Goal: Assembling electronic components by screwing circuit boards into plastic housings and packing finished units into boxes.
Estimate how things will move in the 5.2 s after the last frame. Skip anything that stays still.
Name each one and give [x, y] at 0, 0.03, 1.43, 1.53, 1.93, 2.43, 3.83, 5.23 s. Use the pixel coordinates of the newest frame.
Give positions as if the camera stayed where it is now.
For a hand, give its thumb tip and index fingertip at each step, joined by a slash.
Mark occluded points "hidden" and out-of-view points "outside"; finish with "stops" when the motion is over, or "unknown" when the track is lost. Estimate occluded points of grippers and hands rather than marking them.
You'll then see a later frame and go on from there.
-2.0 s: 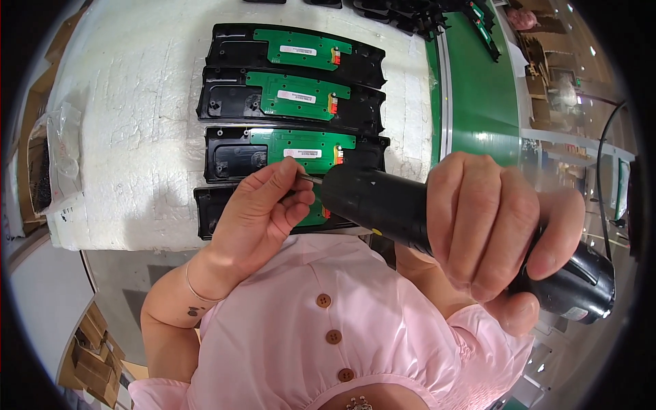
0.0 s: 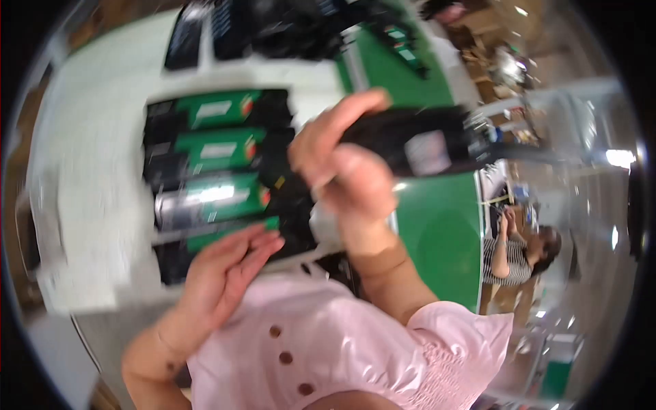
black electric screwdriver: [377, 149] [367, 140] [342, 210] [340, 211] [311, 116] [293, 109] [321, 190] [331, 202]
bunch of small black screws: hidden hidden hidden hidden [243, 250] hidden [217, 266] [258, 259]
left hand: [240, 239]/[260, 227] [238, 238]/[258, 227] [228, 215]/[242, 213] [227, 213]/[245, 214] [234, 219]/[260, 221] [202, 216]/[214, 206] [208, 244]/[232, 247] [247, 226]/[275, 226]
right hand: [337, 165]/[329, 124] [329, 153]/[322, 115] [418, 269]/[431, 203] [415, 262]/[423, 196] [285, 122]/[273, 93] [256, 122]/[252, 106] [321, 207]/[305, 163] [363, 232]/[357, 172]

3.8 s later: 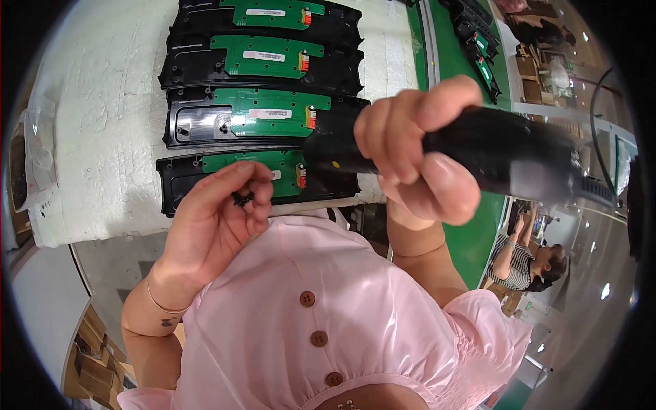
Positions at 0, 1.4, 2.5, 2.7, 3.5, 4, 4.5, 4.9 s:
black electric screwdriver: [453, 149] [473, 173] [486, 183] [491, 209] [479, 84] [474, 78] [472, 211] [425, 92]
bunch of small black screws: [243, 198] [298, 199] hidden hidden [286, 171] [282, 183] [277, 195] [273, 205]
left hand: [237, 166]/[269, 176] [297, 154]/[328, 162] [300, 153]/[312, 151] [302, 143]/[319, 146] [308, 163]/[324, 171] [294, 157]/[307, 151] [274, 146]/[298, 152] [273, 163]/[306, 172]
right hand: [446, 171]/[439, 104] [499, 229]/[524, 155] [544, 267]/[573, 208] [545, 306]/[574, 259] [451, 74]/[444, 43] [466, 82]/[467, 43] [521, 340]/[571, 274] [386, 93]/[374, 33]

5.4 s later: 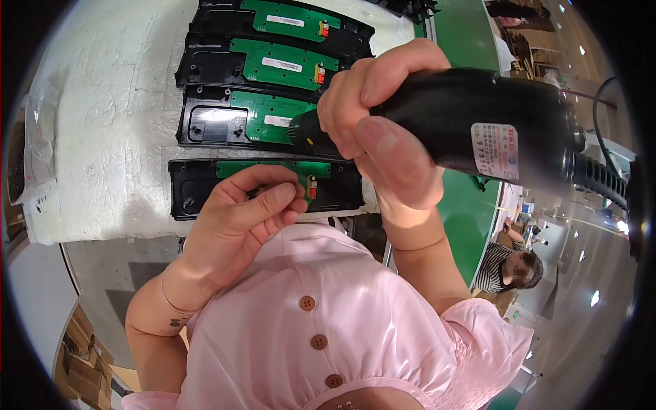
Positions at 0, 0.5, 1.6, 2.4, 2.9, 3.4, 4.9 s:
black electric screwdriver: [441, 121] [463, 234] [399, 94] [425, 158] outside [352, 12] [383, 226]
bunch of small black screws: [258, 191] hidden [228, 196] [264, 204] [260, 216] hidden [274, 245]
left hand: [282, 185]/[294, 175] [268, 163]/[286, 169] [253, 184]/[270, 173] [251, 162]/[290, 157] [257, 185]/[288, 186] [246, 179]/[263, 167] [276, 225]/[301, 223]
right hand: [368, 117]/[381, 76] [525, 334]/[562, 268] [315, 102]/[322, 44] [460, 177]/[511, 76] outside [286, 61]/outside [374, 249]/[377, 156]

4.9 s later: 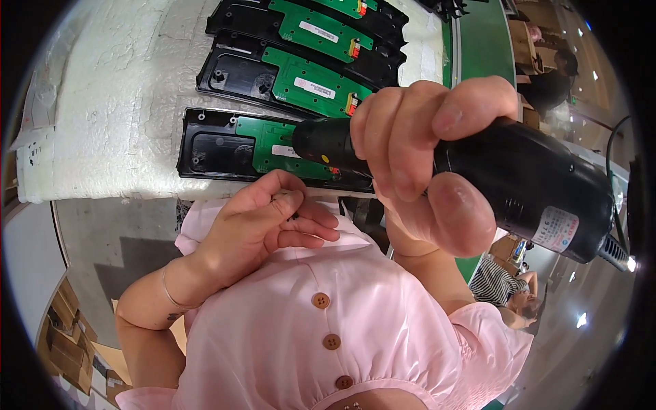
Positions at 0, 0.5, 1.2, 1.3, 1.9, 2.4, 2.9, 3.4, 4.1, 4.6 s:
black electric screwdriver: [466, 169] [439, 163] [463, 250] [468, 237] [453, 108] [488, 207] [478, 248] [428, 86] [401, 32] [471, 122]
bunch of small black screws: [291, 216] [246, 190] [280, 204] [286, 206] [265, 200] [246, 189] hidden hidden hidden [254, 179]
left hand: [297, 192]/[322, 195] [273, 178]/[285, 165] [263, 169]/[283, 168] [279, 166]/[308, 170] [287, 194]/[309, 182] [275, 179]/[297, 169] [263, 171]/[285, 166] [292, 195]/[312, 187] [308, 183]/[316, 191] [281, 161]/[295, 157]
right hand: [455, 196]/[463, 96] [383, 233]/[400, 129] [511, 375]/[561, 311] [512, 358]/[572, 272] [427, 123]/[410, 54] [543, 325]/[592, 254] [529, 359]/[575, 295] [417, 126]/outside [344, 71]/outside [504, 158]/[538, 30]

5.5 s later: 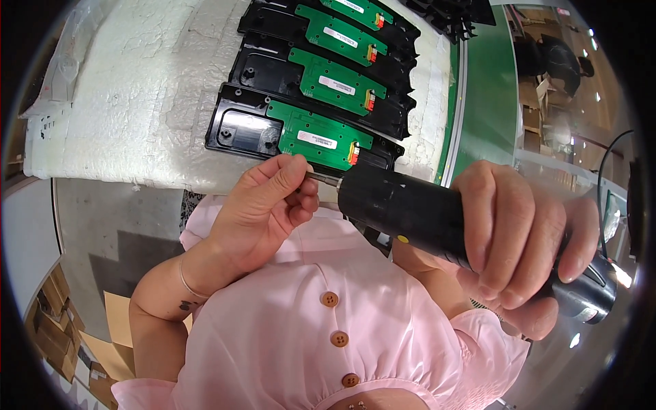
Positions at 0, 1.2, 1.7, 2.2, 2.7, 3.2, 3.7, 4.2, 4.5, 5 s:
black electric screwdriver: [477, 231] [467, 205] [474, 236] [475, 214] [470, 185] [472, 217] [491, 225] stops
bunch of small black screws: hidden [261, 185] [293, 199] [322, 211] [306, 210] [301, 192] [311, 189] hidden hidden hidden
left hand: [288, 159]/[302, 169] [280, 167]/[294, 166] [301, 159]/[317, 165] [324, 177]/[350, 185] [311, 170]/[342, 187] [289, 141]/[345, 163] [316, 154]/[343, 162] [334, 165]/[345, 159] [337, 160]/[348, 159] [339, 161]/[351, 169]
right hand: [534, 325]/[571, 268] [508, 294]/[543, 237] [509, 330]/[544, 282] [505, 289]/[536, 236] [445, 201]/[463, 149] [504, 302]/[534, 236] [528, 290]/[552, 244] [537, 282]/[558, 242] [547, 287]/[563, 247] [540, 290]/[561, 251]

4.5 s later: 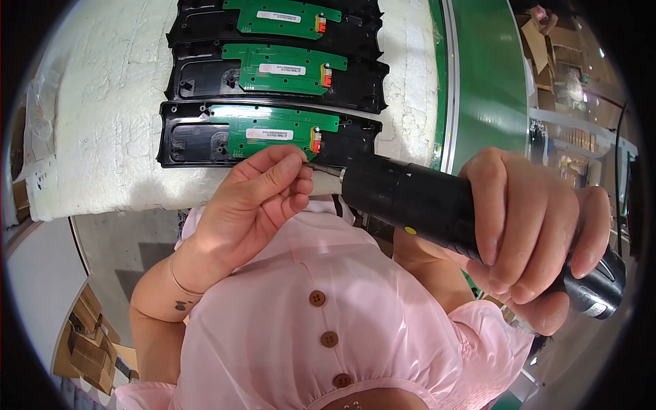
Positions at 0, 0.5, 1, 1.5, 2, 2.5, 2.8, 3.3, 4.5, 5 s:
black electric screwdriver: [484, 225] [479, 227] [465, 124] [437, 104] [479, 215] [455, 119] [451, 87] [458, 101] [451, 184] [442, 180]
bunch of small black screws: hidden hidden hidden [253, 188] [272, 190] [291, 192] [280, 186] [260, 175] [275, 196] hidden
left hand: [285, 156]/[302, 151] [286, 157]/[305, 163] [288, 181]/[315, 180] [285, 183]/[295, 175] [280, 152]/[298, 153] [299, 150]/[335, 158] [292, 168]/[315, 177] [285, 163]/[298, 153] [292, 177]/[319, 177] [264, 180]/[289, 176]
right hand: [551, 322]/[584, 261] [537, 330]/[579, 271] [471, 131]/[459, 52] [412, 129]/[399, 50] [542, 349]/[593, 264] [478, 142]/[481, 55] [440, 109]/[414, 32] [451, 125]/[462, 41] [475, 223]/[484, 135] [414, 204]/[430, 132]

